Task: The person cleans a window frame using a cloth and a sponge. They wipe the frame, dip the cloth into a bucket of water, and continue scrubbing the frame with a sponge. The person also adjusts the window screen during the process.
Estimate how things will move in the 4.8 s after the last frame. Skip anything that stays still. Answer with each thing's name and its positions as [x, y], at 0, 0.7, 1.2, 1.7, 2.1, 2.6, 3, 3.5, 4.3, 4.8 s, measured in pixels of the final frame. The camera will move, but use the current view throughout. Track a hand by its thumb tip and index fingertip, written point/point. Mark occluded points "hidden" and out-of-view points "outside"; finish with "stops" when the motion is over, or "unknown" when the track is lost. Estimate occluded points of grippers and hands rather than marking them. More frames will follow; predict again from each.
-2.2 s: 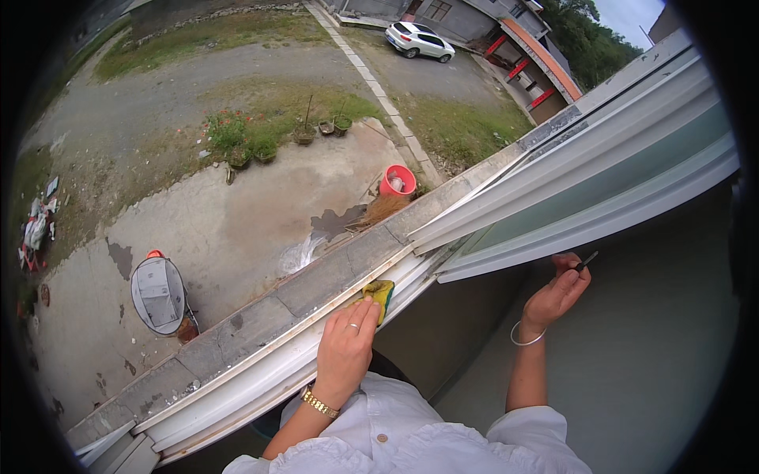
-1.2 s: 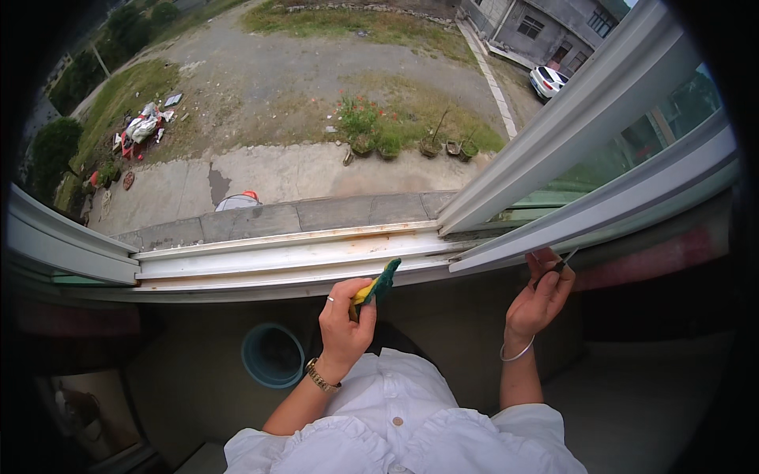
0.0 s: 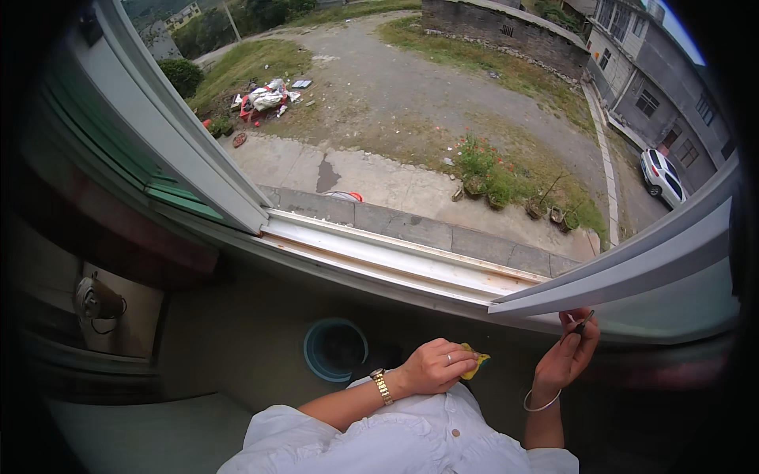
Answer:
yellow and green sponge: [472, 361] [381, 361] [433, 349] [473, 309] [514, 321] [498, 318] [481, 318] [405, 301] [351, 294] [341, 309]
small black-handled screwdriver: [581, 326] [562, 293] [593, 369] [694, 325] [698, 333] [698, 334] [699, 339] [687, 337] [677, 337] [635, 343]
white-framed mesh window screen: [676, 270] [678, 236] [724, 261] [694, 204] [685, 197] [692, 204] [695, 203] [706, 209] [669, 178] [486, 103]
left hand: [458, 368]/[471, 364] [369, 363]/[379, 358] [433, 340]/[435, 323] [484, 287]/[472, 258] [529, 304]/[518, 278] [509, 299]/[498, 281] [488, 301]/[476, 283] [414, 272]/[409, 261] [347, 270]/[326, 255] [347, 286]/[321, 282]
right hand: [578, 335]/[572, 327] [558, 305]/[554, 289] [594, 349]/[601, 349] [697, 314]/[705, 321] [704, 320]/[707, 327] [703, 321]/[703, 323] [704, 326]/[704, 328] [692, 323]/[693, 324] [681, 320]/[683, 319] [637, 327]/[649, 317]

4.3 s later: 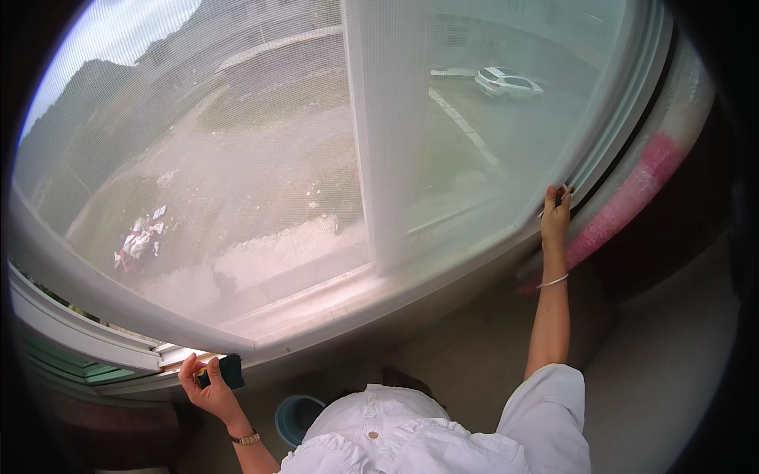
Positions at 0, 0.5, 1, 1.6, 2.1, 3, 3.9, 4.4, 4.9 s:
yellow and green sponge: [224, 372] [230, 386] [181, 373] [207, 371] [165, 383] [126, 407] [192, 430] hidden hidden
small black-handled screwdriver: [556, 200] [500, 246] [504, 224] [522, 211] [456, 248] [250, 331] [135, 362] [143, 353] [170, 352]
white-framed mesh window screen: [320, 130] [207, 190] [128, 238] [152, 224] [104, 273] [87, 280] [55, 357] [41, 340] hidden
left hand: [210, 358]/[192, 355] [222, 368]/[207, 375] [172, 353]/[159, 366] [194, 346]/[179, 355] [148, 364]/[133, 371] [105, 398]/[99, 402] [176, 411]/[168, 412] [171, 360]/[150, 365] [177, 353]/[166, 357]
right hand: [544, 186]/[551, 183] [486, 234]/[497, 216] [493, 215]/[502, 200] [518, 197]/[530, 187] [442, 241]/[456, 219] [246, 324]/[236, 323] [135, 368]/[139, 357] [142, 359]/[144, 352] [165, 357]/[168, 347]

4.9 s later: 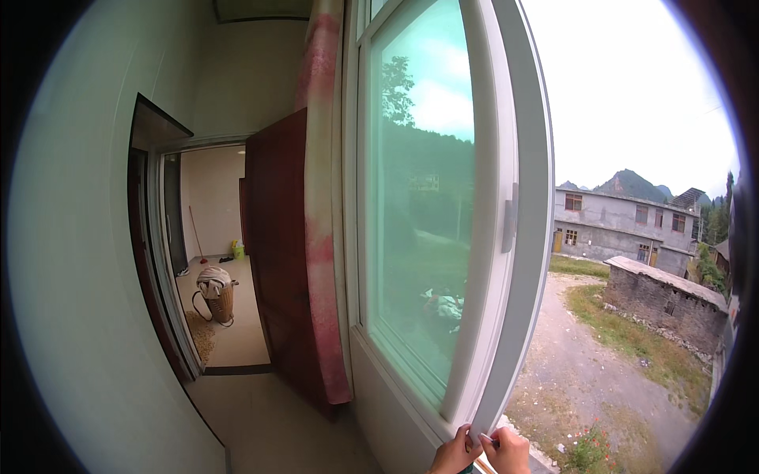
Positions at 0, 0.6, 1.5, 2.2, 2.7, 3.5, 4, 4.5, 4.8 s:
yellow and green sponge: hidden hidden [455, 430] [426, 459] outside outside outside hidden hidden
small black-handled screwdriver: [492, 442] [524, 439] [484, 403] outside outside outside hidden hidden hidden
white-framed mesh window screen: [433, 213] [425, 203] [426, 283] [501, 400] stops
left hand: [482, 443]/[469, 431] [480, 443]/[468, 428] [466, 427]/[452, 413] [446, 453]/[434, 433] outside outside outside unknown
right hand: [484, 439]/[495, 438] [503, 436]/[516, 434] [469, 400]/[481, 400] outside outside unknown

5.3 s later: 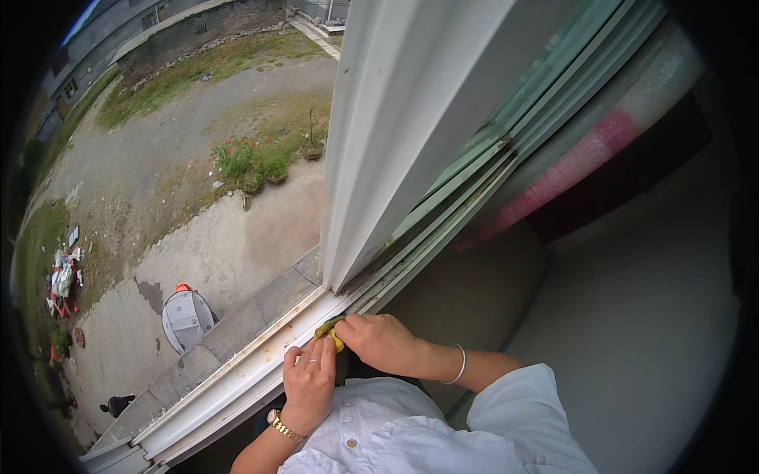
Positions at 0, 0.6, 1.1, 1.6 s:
yellow and green sponge: [331, 332] [420, 254] [362, 300] [408, 251]
small black-handled screwdriver: hidden hidden [366, 303] [414, 259]
left hand: [331, 354]/[330, 336] [417, 278]/[418, 268] [356, 329]/[362, 301] [401, 286]/[402, 263]
right hand: [353, 335]/[354, 332] [432, 254]/[438, 253] [377, 308]/[374, 300] [417, 266]/[417, 261]

